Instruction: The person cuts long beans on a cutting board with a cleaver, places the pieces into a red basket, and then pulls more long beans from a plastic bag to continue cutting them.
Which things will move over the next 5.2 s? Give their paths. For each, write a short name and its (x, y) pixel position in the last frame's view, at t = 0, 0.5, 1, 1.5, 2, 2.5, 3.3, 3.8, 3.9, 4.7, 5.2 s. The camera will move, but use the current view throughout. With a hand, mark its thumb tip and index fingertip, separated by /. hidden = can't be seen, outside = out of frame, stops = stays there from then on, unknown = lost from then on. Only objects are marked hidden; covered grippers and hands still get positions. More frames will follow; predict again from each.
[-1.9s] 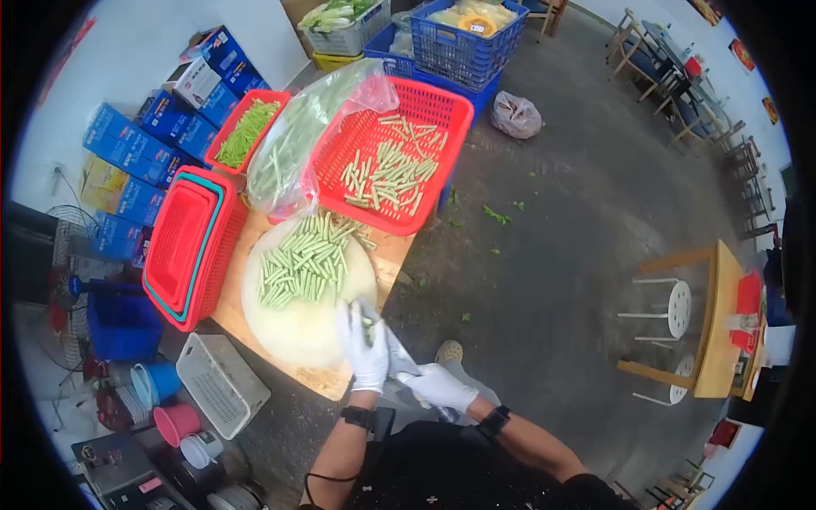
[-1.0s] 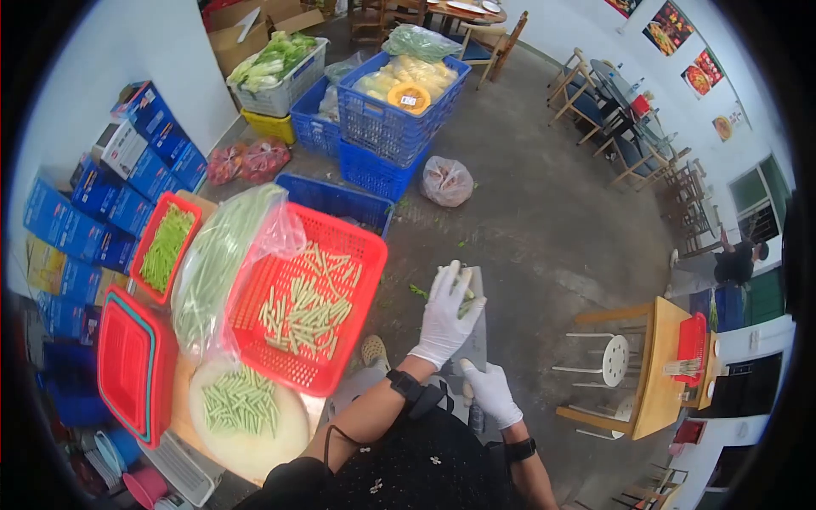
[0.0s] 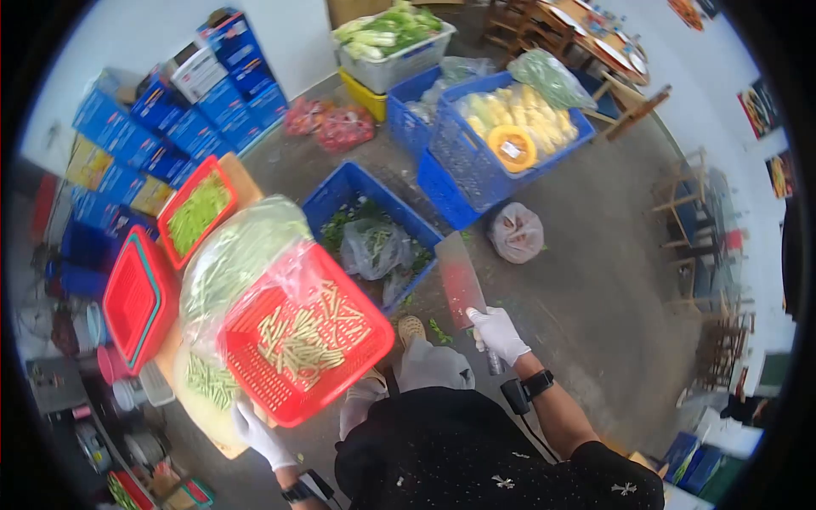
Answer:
steel cleaver: (462, 287) (364, 335) (305, 434) (307, 412) (315, 430) (295, 445) (280, 431) (289, 438) (289, 438) (277, 434) (273, 433)
left hand: (238, 402)/(238, 392) (278, 469)/(277, 462) (228, 427)/(221, 418) (251, 391)/(239, 373) (237, 381)/(234, 373) (226, 391)/(222, 386) (222, 395)/(218, 387) (226, 360)/(219, 347) (224, 362)/(219, 349) (216, 393)/(215, 381) (206, 402)/(195, 388)
right hand: (468, 312)/(469, 324) (383, 362)/(387, 380) (320, 461)/(328, 477) (319, 446)/(321, 457) (317, 460)/(317, 472) (294, 475)/(294, 487) (282, 459)/(286, 467) (288, 467)/(293, 471) (289, 468)/(294, 470) (279, 463)/(286, 472) (275, 461)/(281, 471)

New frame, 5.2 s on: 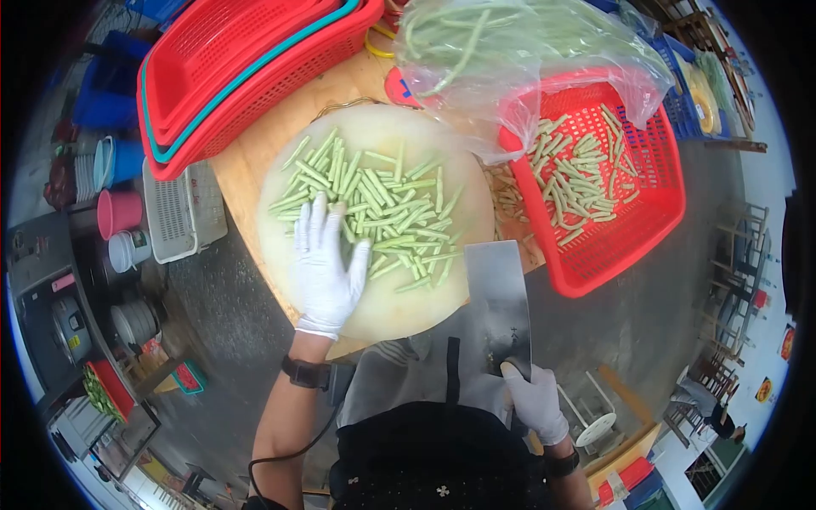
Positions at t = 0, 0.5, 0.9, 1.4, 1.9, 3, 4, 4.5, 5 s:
steel cleaver: (500, 314) (493, 307) (495, 305) (491, 305) (500, 306) (487, 314) (505, 319) (520, 308) (516, 301)
left hand: (362, 242)/(343, 207) (359, 274)/(354, 258) (346, 247)/(329, 219) (344, 278)/(337, 260) (301, 275)/(289, 251) (336, 288)/(329, 271) (313, 225)/(305, 212) (366, 134)/(360, 119) (311, 153)/(302, 136)
right hand: (503, 368)/(501, 385) (497, 362)/(500, 384) (498, 364)/(492, 374) (494, 364)/(491, 375) (501, 362)/(497, 378) (488, 370)/(486, 387) (500, 375)/(494, 382) (515, 363)/(508, 373) (515, 354)/(510, 364)

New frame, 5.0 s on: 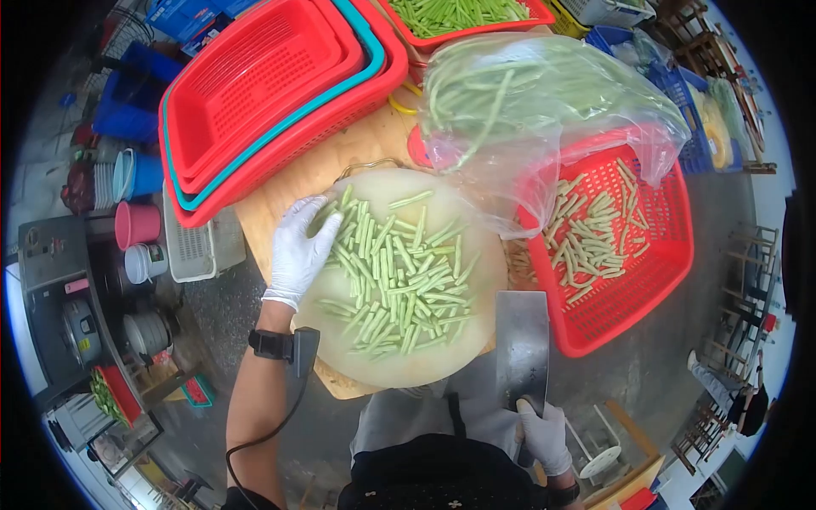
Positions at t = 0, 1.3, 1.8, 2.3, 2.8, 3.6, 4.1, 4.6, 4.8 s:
steel cleaver: (523, 357) (505, 365) (515, 362) stops
left hand: (336, 217)/(328, 198) (331, 246)/(320, 230) (360, 197)/(355, 184) (378, 194)/(383, 181) (380, 199)/(387, 187) (405, 193)/(399, 183) stops
right hand: (518, 406)/(514, 414) (501, 412)/(497, 421) (511, 409)/(506, 416) stops

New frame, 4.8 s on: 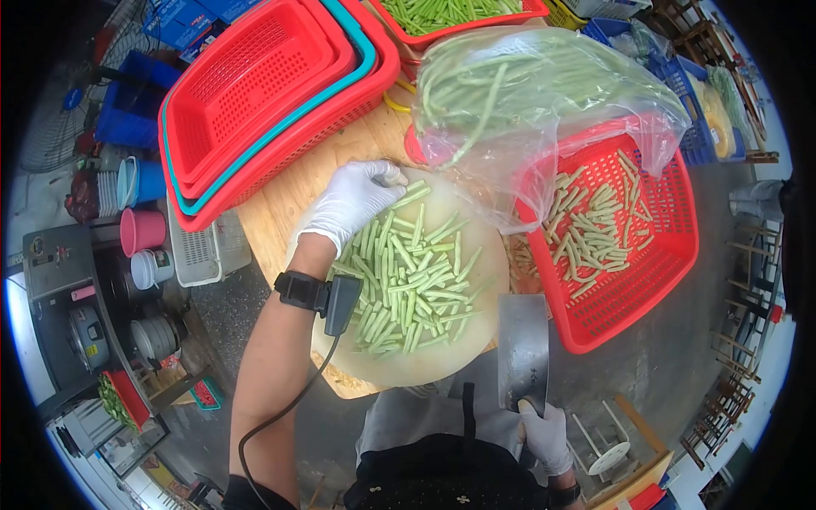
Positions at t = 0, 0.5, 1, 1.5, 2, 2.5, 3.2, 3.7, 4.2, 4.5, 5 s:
steel cleaver: (524, 360) (521, 362) (523, 364) (521, 361) (505, 352) (470, 332) (445, 319) (434, 324) (469, 339) (495, 331) (650, 279)
bunch of cut long bean pieces: (408, 275) (408, 275) (408, 275) (408, 275) (407, 281) (415, 282) (419, 275) (409, 282) (421, 270) (435, 270) (595, 229)
left hand: (404, 193)/(400, 185) (400, 192)/(396, 183) (404, 194)/(396, 186) (337, 189)/(335, 176) (370, 275)/(361, 222) (434, 302)/(397, 231) (451, 307)/(428, 259) (434, 309)/(415, 267) (465, 303)/(457, 251) (502, 292)/(497, 235) (638, 234)/(638, 201)
right hand: (521, 405)/(515, 418) (519, 407)/(515, 421) (521, 408)/(518, 423) (520, 406)/(515, 418) (503, 392)/(501, 412) (466, 369)/(463, 392) (430, 363)/(427, 378) (424, 375)/(424, 385) (461, 382)/(451, 383) (509, 381)/(498, 382) (639, 336)/(628, 343)

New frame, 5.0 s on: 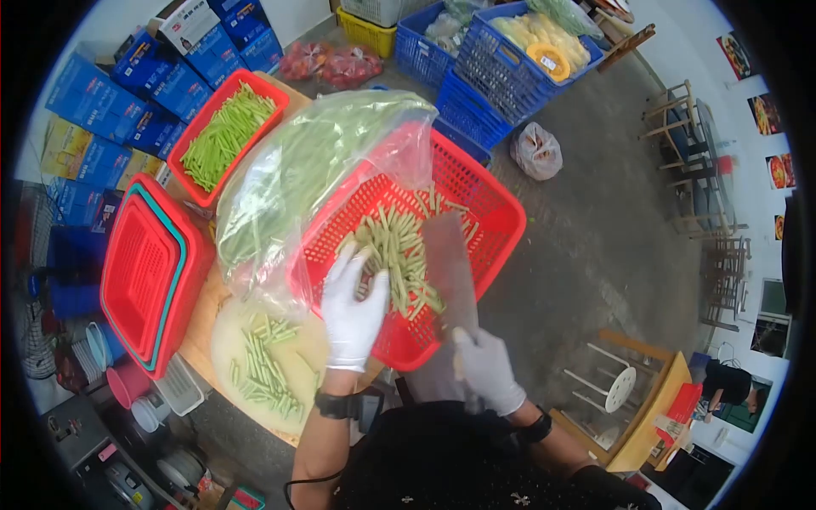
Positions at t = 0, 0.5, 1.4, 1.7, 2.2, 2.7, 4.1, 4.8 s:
steel cleaver: (451, 283) (380, 328) (316, 386) (326, 356) (310, 331) (311, 339) (306, 357) (307, 355)
left hand: (379, 275)/(365, 250) (260, 412)/(259, 405) (274, 389)/(233, 373) (259, 333)/(248, 317) (278, 351)/(278, 342) (231, 361)/(224, 343) (285, 389)/(239, 373) (246, 393)/(228, 380)
right hand: (454, 339)/(456, 345) (417, 372)/(418, 370) (341, 418)/(340, 403) (353, 397)/(349, 379) (345, 367)/(344, 350) (344, 376)/(343, 359) (332, 384)/(344, 384) (330, 380)/(345, 392)

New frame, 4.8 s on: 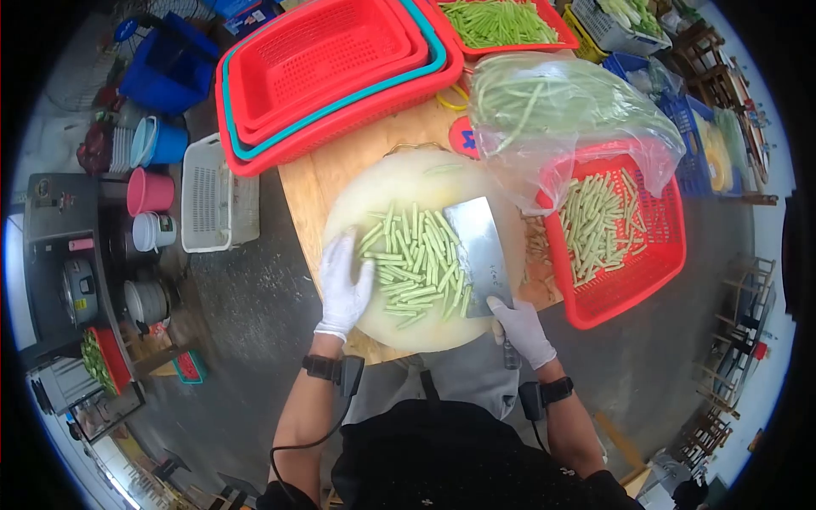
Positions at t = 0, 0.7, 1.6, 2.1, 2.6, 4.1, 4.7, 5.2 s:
steel cleaver: (481, 260) (465, 254) (456, 246) (530, 257) (657, 251) (484, 294) (461, 306) (440, 288)
bunch of cut long bean pieces: (416, 261) (427, 250) (412, 227) (457, 236) (601, 223) stops
small bunch of cut long bean pieces: hidden hidden hidden hidden (544, 255) (425, 272) (426, 273) (435, 274)
left hand: (367, 260)/(355, 232) (434, 262)/(392, 223) (454, 255)/(427, 222) (524, 264)/(508, 220) (618, 236)/(621, 212) (418, 237)/(427, 197) (415, 298)/(411, 240) (442, 291)/(426, 245)
right hand: (491, 300)/(495, 322) (471, 295)/(468, 306) (461, 299)/(462, 321) (550, 321)/(537, 329) (648, 303)/(650, 292) (487, 338)/(484, 358) (462, 345)/(459, 364) (432, 330)/(425, 345)

